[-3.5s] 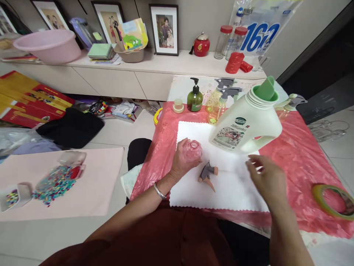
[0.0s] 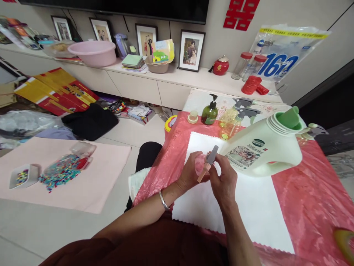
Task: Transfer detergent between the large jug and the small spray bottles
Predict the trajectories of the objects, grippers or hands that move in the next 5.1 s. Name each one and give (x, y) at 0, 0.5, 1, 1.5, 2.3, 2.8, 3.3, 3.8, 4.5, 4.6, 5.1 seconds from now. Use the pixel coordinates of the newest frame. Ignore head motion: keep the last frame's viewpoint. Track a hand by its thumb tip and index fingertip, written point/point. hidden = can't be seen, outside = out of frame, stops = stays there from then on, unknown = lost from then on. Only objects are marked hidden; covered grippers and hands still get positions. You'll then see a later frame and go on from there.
pink translucent spray bottle: hidden hidden (198, 168) (207, 164) (203, 169) (202, 167) (202, 167) (203, 167) (202, 169) stops
grey spray head with pink trigger: (209, 161) (208, 160) (210, 156) (208, 155) (208, 154) (207, 156) (207, 156) (210, 155) stops
right hand: (212, 163)/(209, 156) (210, 161)/(210, 155) (209, 161)/(209, 155) (208, 161)/(209, 158) (211, 163)/(204, 159) (207, 163)/(208, 158) (205, 161)/(209, 159) (211, 162)/(208, 159) (212, 162)/(203, 154) (212, 163)/(204, 156) (209, 161)/(204, 153)

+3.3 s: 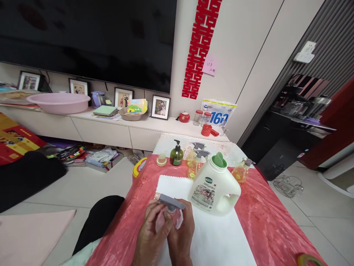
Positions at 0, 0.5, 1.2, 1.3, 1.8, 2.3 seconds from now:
left hand: (170, 217)/(165, 205) (177, 211)/(170, 204) (171, 209)/(169, 203) (170, 209)/(169, 204) stops
right hand: (170, 210)/(174, 206) (174, 209)/(171, 206) (175, 209)/(166, 201) (175, 210)/(168, 203) (172, 209)/(168, 200) (168, 210)/(169, 207)

